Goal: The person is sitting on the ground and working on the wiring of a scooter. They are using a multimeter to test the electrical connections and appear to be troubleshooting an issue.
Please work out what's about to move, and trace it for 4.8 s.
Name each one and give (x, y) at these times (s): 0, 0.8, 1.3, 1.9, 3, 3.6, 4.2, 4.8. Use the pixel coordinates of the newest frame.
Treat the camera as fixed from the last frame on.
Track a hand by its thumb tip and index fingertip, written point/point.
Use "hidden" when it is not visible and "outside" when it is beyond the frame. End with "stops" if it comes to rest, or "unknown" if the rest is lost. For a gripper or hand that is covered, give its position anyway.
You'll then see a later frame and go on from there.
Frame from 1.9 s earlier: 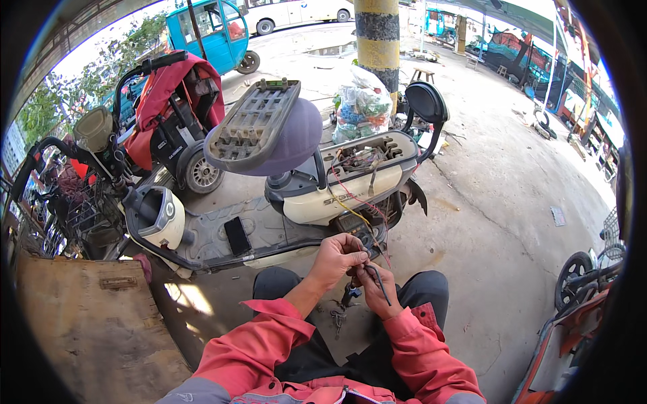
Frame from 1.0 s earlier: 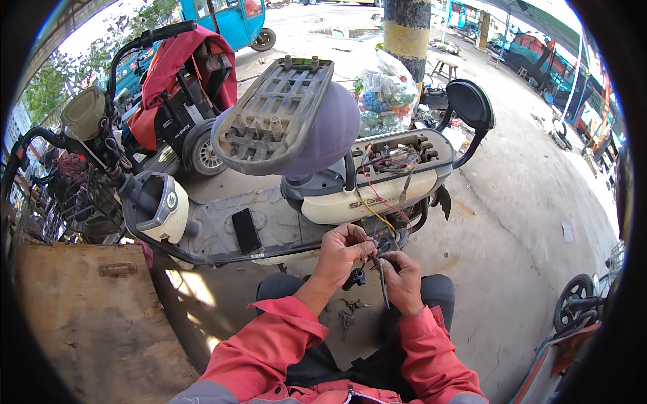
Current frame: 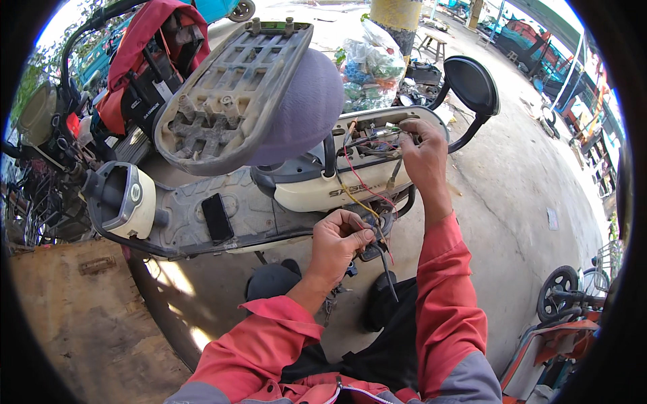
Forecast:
right hand: (406, 135)/(405, 126) (392, 152)/(393, 140) (393, 152)/(395, 147) (394, 154)/(396, 151) (395, 126)/(394, 122) (387, 144)/(386, 139) (389, 126)/(384, 119) (409, 134)/(410, 130)

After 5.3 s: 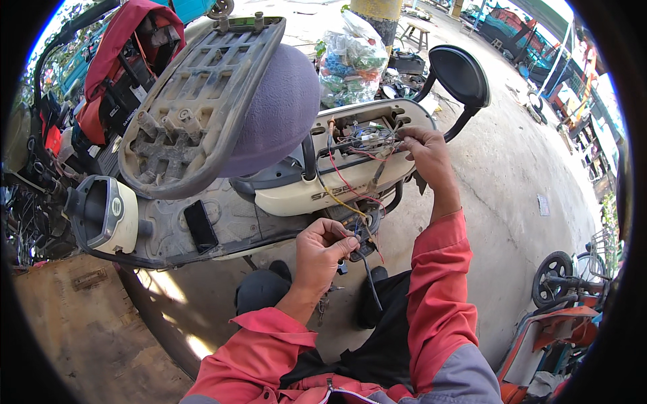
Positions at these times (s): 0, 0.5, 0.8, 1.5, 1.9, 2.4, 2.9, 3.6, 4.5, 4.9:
scooter wire bundle with white connectors: (376, 139) (374, 138) (373, 138) (373, 138) (364, 144) (364, 149) (364, 149) (351, 140) (341, 143) (345, 141)
right hand: (407, 136)/(399, 132) (403, 138)/(392, 128) (405, 140)/(390, 126) (408, 130)/(398, 127) (388, 146)/(375, 143) (384, 147)/(374, 147) (381, 145)/(376, 149) (367, 122)/(357, 115) (346, 133)/(336, 127) (346, 131)/(341, 127)

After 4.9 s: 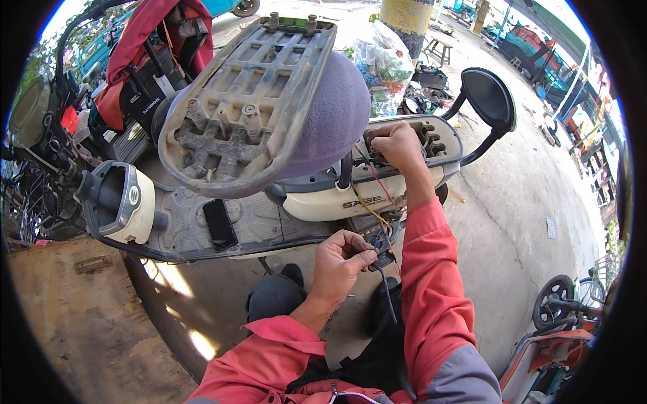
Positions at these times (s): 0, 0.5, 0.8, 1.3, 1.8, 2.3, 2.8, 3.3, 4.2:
scooter wire bundle with white connectors: (375, 153) (378, 152) (379, 152) (384, 152) (392, 156) (399, 158) (402, 153) stops
right hand: (377, 142)/(372, 137) (381, 140)/(382, 129) (381, 142)/(381, 127) (390, 135)/(389, 123) (407, 159)/(407, 147) (413, 155)/(412, 152) (432, 135)/(430, 132) (412, 142)/(411, 135) (415, 132)/(415, 135)

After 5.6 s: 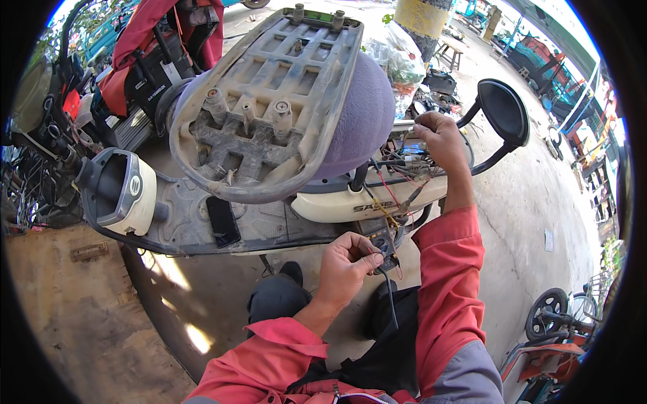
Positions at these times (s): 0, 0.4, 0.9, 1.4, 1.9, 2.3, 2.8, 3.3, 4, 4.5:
short black cable with exposed wire ends: (389, 288) (391, 285) (390, 272) (427, 211) (426, 192) (428, 184) stops
left hand: (379, 255)/(373, 249) (380, 251)/(372, 246) (378, 239)/(370, 235) (409, 184)/(401, 180) (407, 170)/(400, 168) (408, 168)/(400, 162) (407, 167)/(400, 159) (408, 166)/(401, 159) (410, 162)/(403, 158) (409, 157)/(400, 149)
right hand: (414, 127)/(415, 123) (417, 139)/(411, 132) (422, 149)/(420, 143) (421, 138)/(420, 145) stops

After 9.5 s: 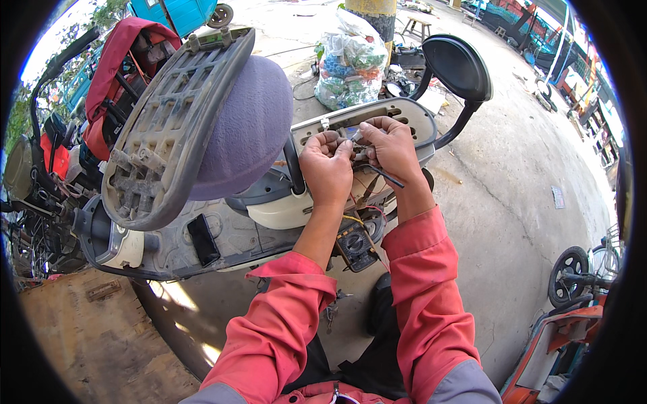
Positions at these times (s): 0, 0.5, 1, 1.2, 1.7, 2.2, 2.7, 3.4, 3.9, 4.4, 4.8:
right hand: (362, 123)/(361, 128) (361, 125)/(361, 128) (360, 127)/(361, 129) (360, 127)/(360, 130) (361, 124)/(360, 128) (354, 133)/(359, 130) (357, 134)/(360, 132) (356, 138)/(358, 125) stops

